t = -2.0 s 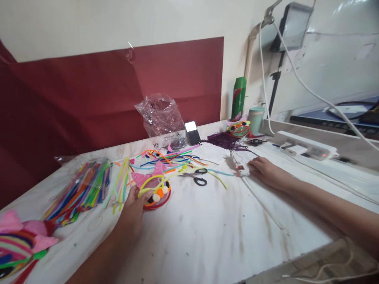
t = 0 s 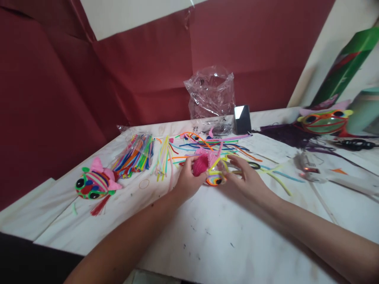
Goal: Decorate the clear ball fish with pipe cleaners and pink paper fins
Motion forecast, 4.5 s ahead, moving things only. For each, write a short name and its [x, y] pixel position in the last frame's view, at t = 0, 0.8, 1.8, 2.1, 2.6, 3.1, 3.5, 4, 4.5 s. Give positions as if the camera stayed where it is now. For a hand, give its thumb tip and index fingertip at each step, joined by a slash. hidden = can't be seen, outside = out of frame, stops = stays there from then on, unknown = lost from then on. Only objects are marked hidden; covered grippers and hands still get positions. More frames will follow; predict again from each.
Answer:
left hand: [207, 173]/[200, 160] [215, 180]/[205, 162] [208, 171]/[201, 159] [207, 171]/[200, 159] [209, 171]/[201, 158] [208, 170]/[200, 158] [210, 172]/[200, 158] [211, 175]/[202, 160] [213, 175]/[201, 159]

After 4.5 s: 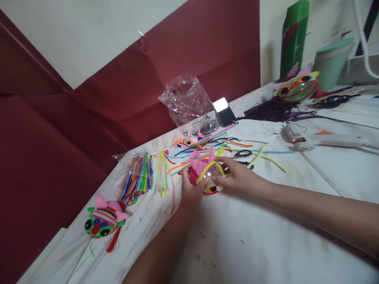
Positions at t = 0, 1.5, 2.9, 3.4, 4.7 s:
right hand: [213, 176]/[213, 162] [219, 175]/[221, 180] [220, 173]/[222, 178] [221, 172]/[221, 176] [221, 176]/[221, 185]

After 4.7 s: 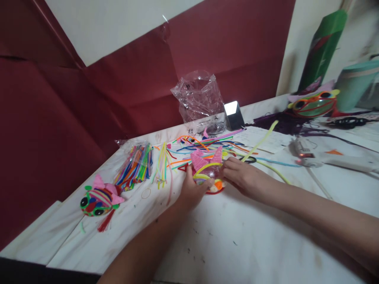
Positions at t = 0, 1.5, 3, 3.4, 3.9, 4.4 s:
long yellow pipe cleaner: [237, 163] [235, 165] [243, 162] [245, 161] [241, 162] [239, 165]
right hand: [224, 176]/[222, 184] [221, 177]/[226, 186] [219, 180]/[220, 188] [221, 181]/[215, 188] [220, 177]/[220, 183] [220, 178]/[222, 185]

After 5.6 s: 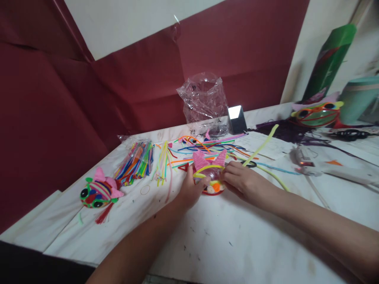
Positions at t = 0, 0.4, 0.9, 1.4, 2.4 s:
long yellow pipe cleaner: [240, 166] [240, 166] [231, 164] [237, 159] [227, 168]
left hand: [209, 178]/[201, 164] [213, 186]/[201, 165] [213, 182]/[200, 165] [216, 186]/[203, 165] [216, 185]/[202, 165]
right hand: [223, 180]/[219, 185] [222, 180]/[220, 186] [226, 172]/[224, 178] [231, 173]/[222, 181] [224, 171]/[224, 176]

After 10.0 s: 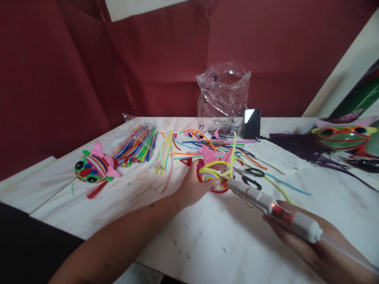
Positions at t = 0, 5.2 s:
white hot glue gun: [274, 209] [317, 186]
right hand: [271, 224]/[274, 231] [331, 195]/[332, 199]

